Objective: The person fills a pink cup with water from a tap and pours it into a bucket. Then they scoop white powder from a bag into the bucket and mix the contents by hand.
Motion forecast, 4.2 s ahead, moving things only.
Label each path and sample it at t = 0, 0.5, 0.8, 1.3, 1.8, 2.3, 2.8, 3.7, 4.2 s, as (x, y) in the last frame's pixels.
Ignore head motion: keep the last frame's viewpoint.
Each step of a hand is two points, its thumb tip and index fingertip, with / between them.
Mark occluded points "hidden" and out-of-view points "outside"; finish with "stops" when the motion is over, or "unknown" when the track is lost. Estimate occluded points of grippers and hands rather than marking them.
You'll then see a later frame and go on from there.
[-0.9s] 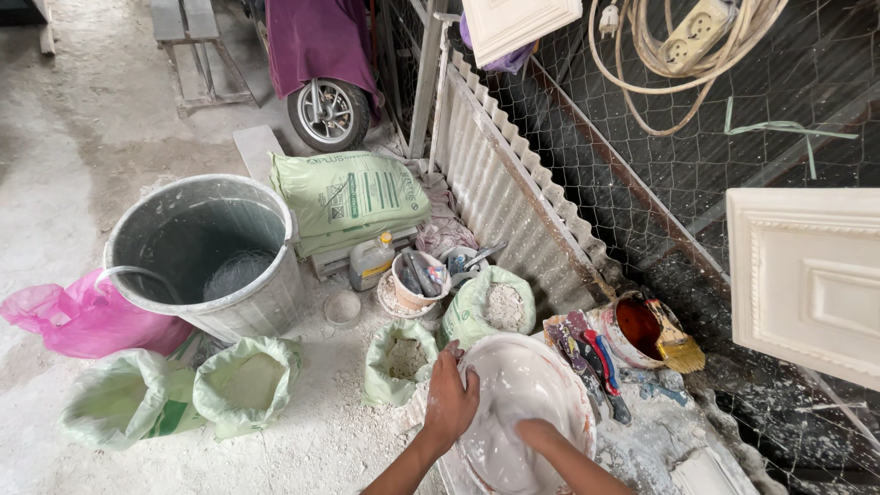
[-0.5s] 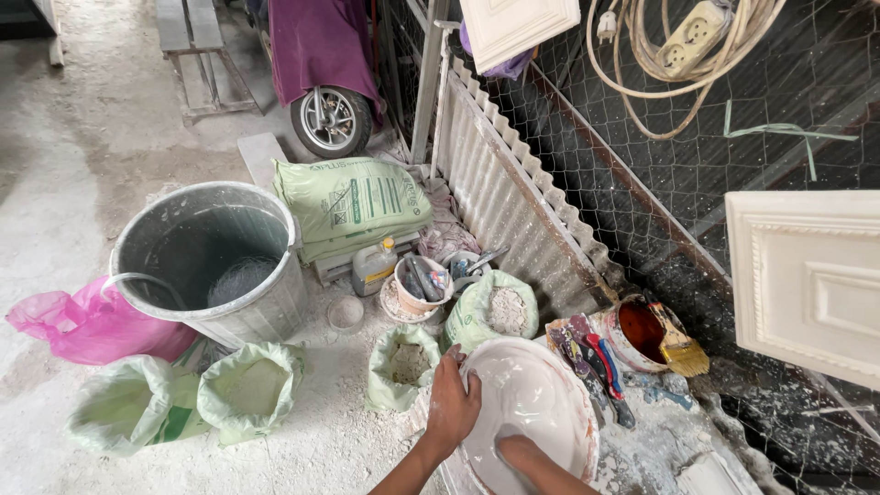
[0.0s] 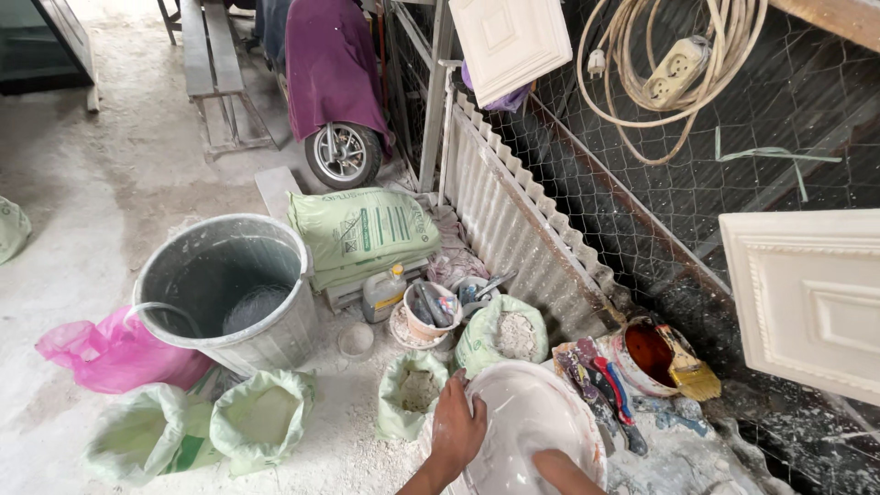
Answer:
left hand: (477, 397)/(463, 372) (477, 399)/(462, 372) (478, 398)/(463, 372) (474, 400)/(460, 375) (477, 401)/(464, 374) (503, 428)/(501, 407) (502, 420)/(499, 406) (451, 367)/(447, 356) (466, 401)/(467, 392)
right hand: (504, 465)/(497, 453) (513, 481)/(505, 468) (519, 455)/(511, 441) (507, 480)/(497, 467) (510, 409)/(503, 399) (526, 400)/(511, 382) (534, 392)/(511, 382) unknown

